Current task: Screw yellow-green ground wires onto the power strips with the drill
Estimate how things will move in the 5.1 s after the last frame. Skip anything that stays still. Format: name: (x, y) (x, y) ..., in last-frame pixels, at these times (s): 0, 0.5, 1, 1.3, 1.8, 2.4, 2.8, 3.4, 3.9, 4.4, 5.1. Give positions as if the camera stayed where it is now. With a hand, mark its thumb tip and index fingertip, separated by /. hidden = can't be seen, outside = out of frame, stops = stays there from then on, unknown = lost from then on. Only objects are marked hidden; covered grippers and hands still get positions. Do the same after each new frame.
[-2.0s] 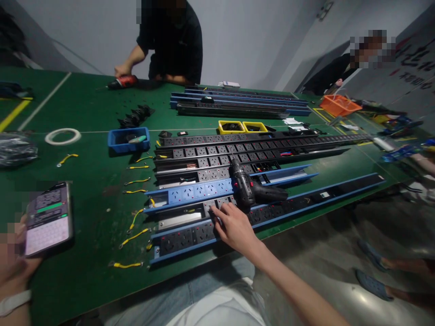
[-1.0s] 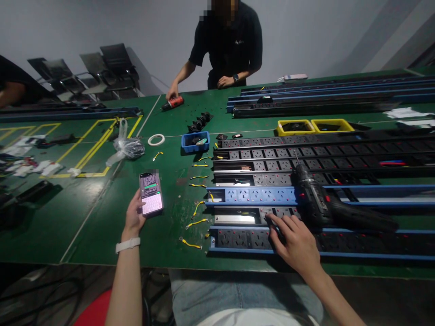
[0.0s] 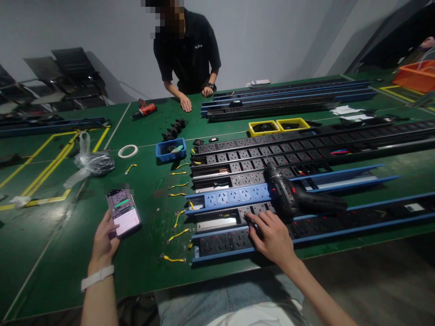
left hand: (121, 222)/(117, 204) (123, 221)/(119, 204) (130, 218)/(121, 204) (117, 220)/(117, 203) (118, 218)/(117, 202) (131, 218)/(121, 203) (130, 219)/(120, 203) (117, 220)/(119, 204) (119, 218)/(118, 202) (116, 219)/(117, 202) (123, 224)/(120, 203)

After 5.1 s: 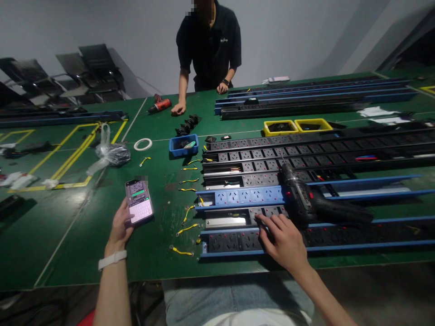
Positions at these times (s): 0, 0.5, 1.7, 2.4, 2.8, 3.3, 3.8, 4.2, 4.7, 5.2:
left hand: (137, 213)/(134, 193) (140, 211)/(135, 193) (137, 213)/(132, 192) (145, 209)/(133, 191) (134, 210)/(132, 192) (135, 212)/(133, 191) (136, 208)/(133, 191) (136, 209)/(133, 191) (135, 209)/(133, 191) (141, 209)/(133, 191)

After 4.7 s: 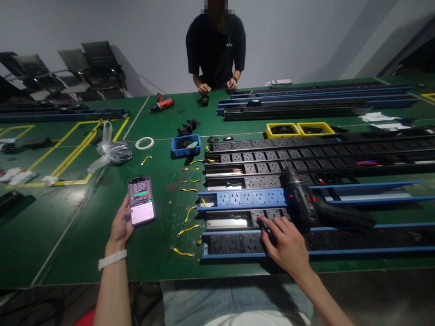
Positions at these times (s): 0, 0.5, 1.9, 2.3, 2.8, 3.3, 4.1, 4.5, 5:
left hand: (136, 208)/(134, 189) (143, 208)/(134, 189) (136, 205)/(130, 195) (138, 205)/(129, 195) (140, 207)/(130, 195) (144, 209)/(134, 191) stops

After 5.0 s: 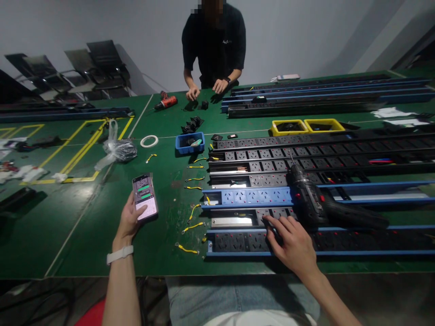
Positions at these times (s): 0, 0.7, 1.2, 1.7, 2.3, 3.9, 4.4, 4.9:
right hand: (270, 228)/(265, 216) (270, 229)/(266, 217) (270, 228)/(265, 216) (270, 228)/(265, 216) (270, 229)/(265, 217) (271, 232)/(266, 219) (274, 237)/(269, 227) (340, 221)/(335, 196)

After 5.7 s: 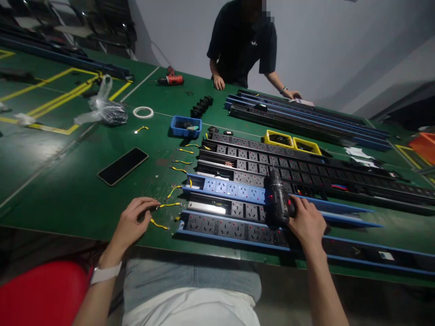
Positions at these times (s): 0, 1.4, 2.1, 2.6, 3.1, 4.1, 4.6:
black cordless drill: (281, 203) (282, 202) (320, 246) (281, 266) (270, 272) (263, 273) (262, 272)
yellow-green ground wire: (159, 225) (164, 225) (156, 223) (150, 221) stops
small silver screw: hidden hidden (182, 209) (181, 214) (183, 220) (178, 232) (186, 223)
left hand: (151, 210)/(159, 206) (175, 223)/(176, 216) (181, 216)/(178, 211) (180, 215)/(176, 205) (180, 224)/(177, 221) (177, 233)/(179, 227) (185, 226)/(190, 222)
right hand: (288, 209)/(290, 196) (287, 209)/(291, 196) (297, 244)/(300, 224) (267, 278)/(256, 273) (250, 283)/(251, 244) (248, 282)/(253, 238) (250, 280)/(248, 244)

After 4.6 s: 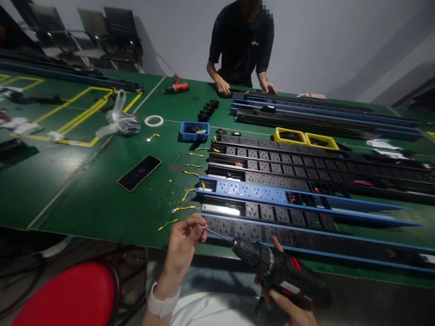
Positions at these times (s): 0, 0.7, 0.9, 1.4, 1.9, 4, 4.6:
smartphone: (139, 172) (139, 162) (135, 168) stops
black cordless drill: (284, 276) (316, 246) (316, 245) (304, 246) (309, 244) (309, 240) (308, 238)
left hand: (203, 230)/(206, 225) (148, 165)/(124, 151) (125, 167)/(116, 157) (117, 187)/(119, 181) (118, 188)/(123, 180) (117, 185)/(105, 166) (139, 173)/(115, 157)
right hand: (272, 284)/(266, 246) (304, 249)/(290, 243) (307, 249)/(291, 243) (294, 247)/(286, 240) (296, 245)/(287, 237) (298, 241)/(288, 235) (297, 240)/(290, 234)

